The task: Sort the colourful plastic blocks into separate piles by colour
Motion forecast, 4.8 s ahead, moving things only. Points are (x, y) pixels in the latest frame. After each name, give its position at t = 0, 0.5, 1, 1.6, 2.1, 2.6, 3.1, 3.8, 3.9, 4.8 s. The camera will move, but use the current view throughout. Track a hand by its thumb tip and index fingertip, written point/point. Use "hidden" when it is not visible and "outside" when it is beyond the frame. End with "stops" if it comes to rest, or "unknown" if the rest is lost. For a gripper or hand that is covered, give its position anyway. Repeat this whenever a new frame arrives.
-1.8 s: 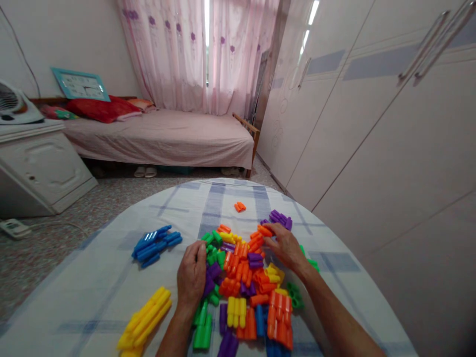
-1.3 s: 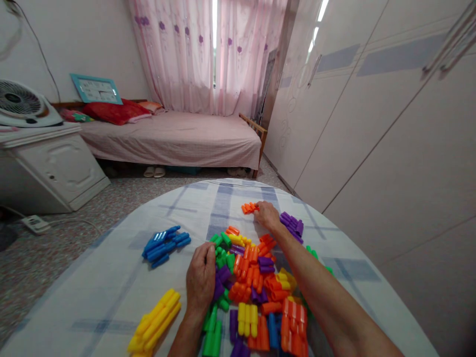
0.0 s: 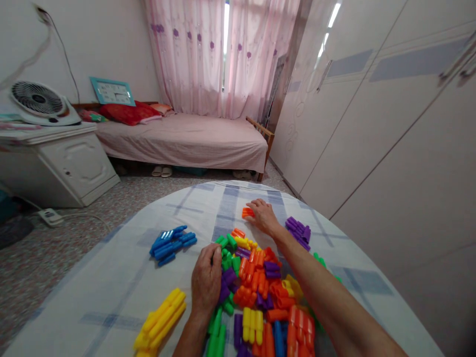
small orange block: hidden (269, 254) (282, 246) (293, 234) (279, 253) (276, 241) (282, 232) (249, 221) (248, 221) hidden
long yellow block piece: (248, 244) (248, 244) (266, 249) (269, 238) (255, 257) (258, 244) (224, 246) (212, 244) stops
small orange block: (238, 233) (238, 233) (238, 233) (238, 233) (238, 233) (238, 233) (238, 233) (238, 233) (238, 233) (243, 217)
yellow three-tube block: hidden hidden (251, 238) (252, 234) (242, 249) (247, 263) stops
green ridged block: hidden hidden (236, 240) (236, 238) (223, 247) (235, 271) stops
left hand: (219, 250)/(223, 247) (218, 250)/(223, 247) (219, 249)/(224, 247) (228, 257)/(228, 241) (233, 256)/(220, 238) (228, 258)/(235, 252) (221, 251)/(220, 245) (210, 247)/(206, 241) stops
right hand: (248, 217)/(247, 206) (279, 263)/(262, 248) (286, 252)/(276, 246) (291, 244)/(285, 229) (282, 259)/(276, 250) (278, 242)/(272, 233) (283, 231)/(280, 223) (262, 221)/(257, 216) (253, 225)/(247, 222) (247, 216)/(245, 213)

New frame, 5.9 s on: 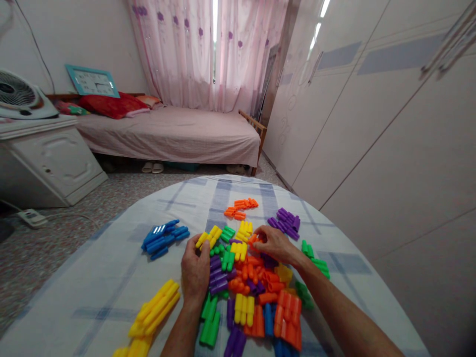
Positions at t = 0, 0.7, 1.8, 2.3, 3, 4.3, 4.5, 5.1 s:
long yellow block piece: (208, 237) (208, 238) (138, 299) (141, 312) (129, 316) stops
orange ridged block: (254, 241) (254, 215) stops
yellow three-tube block: (239, 251) (239, 251) (239, 251) (239, 251) (239, 251) (185, 283) (231, 281) (278, 283)
green ridged block: (228, 261) (228, 261) (228, 261) (228, 261) (228, 261) (191, 293) (244, 285) (286, 276)
left hand: (207, 240)/(204, 235) (207, 241)/(205, 235) (122, 311)/(129, 290) (154, 309)/(158, 285) (209, 291)/(213, 276) (177, 286)/(176, 262) (231, 286)/(222, 264) (279, 285)/(263, 267)
right hand: (255, 244)/(255, 237) (288, 228)/(286, 220) (335, 275)/(336, 264) (334, 275)/(335, 263) (334, 276)/(333, 263) (337, 275)/(338, 262) (337, 273)/(331, 259) (297, 284)/(292, 280)

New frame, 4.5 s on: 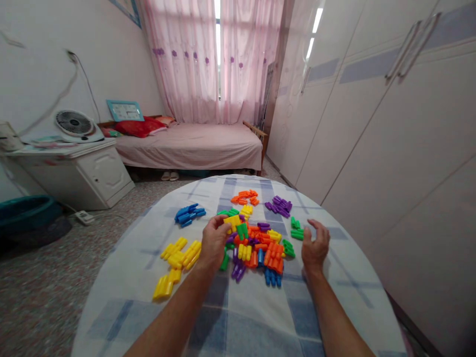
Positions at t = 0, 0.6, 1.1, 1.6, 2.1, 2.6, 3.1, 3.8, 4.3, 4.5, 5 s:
yellow three-tube block: (233, 222) (263, 225) (171, 237) (171, 243) (180, 226) stops
green ridged block: (242, 232) (272, 230) (303, 233) stops
small yellow block: (245, 213) (245, 213) (245, 213) (245, 213) (245, 213) (230, 219) (208, 228) (198, 234) stops
bunch of blue blocks: (189, 214) (189, 214) (189, 214) (189, 214) (189, 214) (189, 214) (189, 214) (192, 211) (206, 201) (212, 203) (203, 203)
left hand: (233, 223)/(228, 217) (262, 225)/(254, 221) (176, 233)/(176, 227) (175, 240)/(175, 236) (241, 215)/(238, 208) (249, 214)/(249, 207) (209, 233)/(214, 223) (194, 220)/(186, 208) (209, 208)/(202, 201) (214, 207)/(215, 200) (230, 202)/(231, 201)
right hand: (309, 228)/(307, 222) (277, 232)/(276, 232) (311, 236)/(310, 238) (311, 237)/(313, 232) (311, 236)/(314, 232) (310, 237)/(313, 232) (310, 237)/(312, 232) stops

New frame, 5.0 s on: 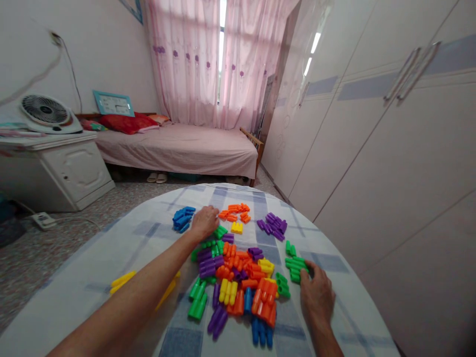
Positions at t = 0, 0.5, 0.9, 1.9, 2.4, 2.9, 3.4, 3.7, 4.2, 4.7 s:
short yellow ridged block: (237, 227) (244, 228) (246, 228) (164, 279) hidden hidden hidden hidden hidden hidden
green ridged block: (283, 286) (283, 286) (283, 286) (283, 286) (283, 286) (282, 286) (297, 274) (310, 267) (312, 274) (312, 274)
left hand: (217, 219)/(218, 217) (241, 231)/(243, 223) (246, 231)/(244, 220) (173, 281)/(175, 273) (204, 256)/(204, 247) (194, 250)/(200, 247) (195, 250)/(203, 250) stops
right hand: (306, 271)/(305, 263) (306, 271)/(306, 264) (306, 271)/(306, 264) (306, 272)/(305, 263) (306, 270)/(305, 263) (293, 275)/(284, 265) (296, 279)/(287, 264) (310, 262)/(307, 253) (230, 234)/(230, 223) (213, 234)/(212, 227)

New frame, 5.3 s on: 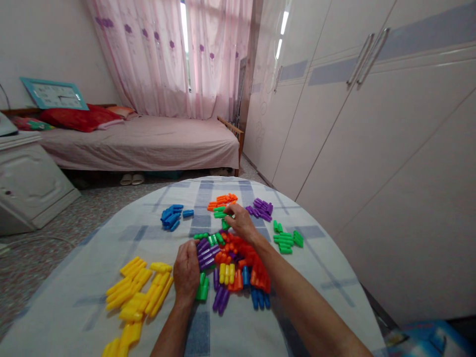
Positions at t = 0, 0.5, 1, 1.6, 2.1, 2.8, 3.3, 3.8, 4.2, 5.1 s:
green joined block piece: (222, 214) (287, 228) (300, 236) stops
purple ridged block: (248, 236) (248, 236) (248, 236) (248, 233) (259, 208) hidden hidden hidden hidden hidden
small purple block: (222, 230) (222, 230) (222, 230) (222, 230) (222, 230) (245, 210) (250, 209) stops
small purple block: hidden (236, 257) (236, 257) (236, 257) (236, 257) (236, 257) (236, 257) (236, 256) (240, 250) (267, 203)
right hand: (228, 218)/(224, 215) (294, 231)/(290, 227) (304, 233)/(299, 229) (248, 239)/(245, 228) (257, 214)/(257, 204) (249, 212)/(245, 210) (252, 213)/(248, 210) (238, 259)/(240, 253) (240, 255)/(239, 249) (269, 204)/(268, 201)

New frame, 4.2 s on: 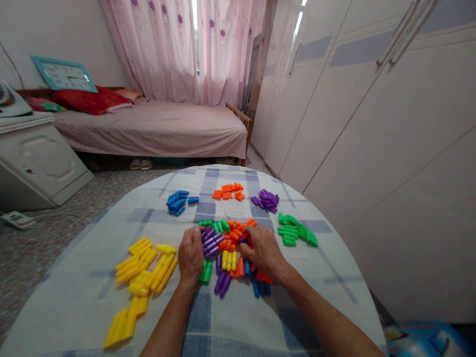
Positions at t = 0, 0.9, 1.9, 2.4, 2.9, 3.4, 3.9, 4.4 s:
green ridged block: (312, 238) hidden (317, 242) (326, 246) stops
small purple block: (244, 239) (274, 195) hidden hidden hidden hidden hidden hidden
small orange block: hidden hidden hidden hidden (251, 222) (250, 220) (234, 200) (232, 203)
right hand: (244, 244)/(243, 237) (276, 196)/(274, 192) (280, 231)/(279, 219) (277, 237)/(272, 228) (266, 229)/(259, 221) (255, 224)/(249, 221) (237, 202)/(236, 195) (239, 222)/(235, 220)

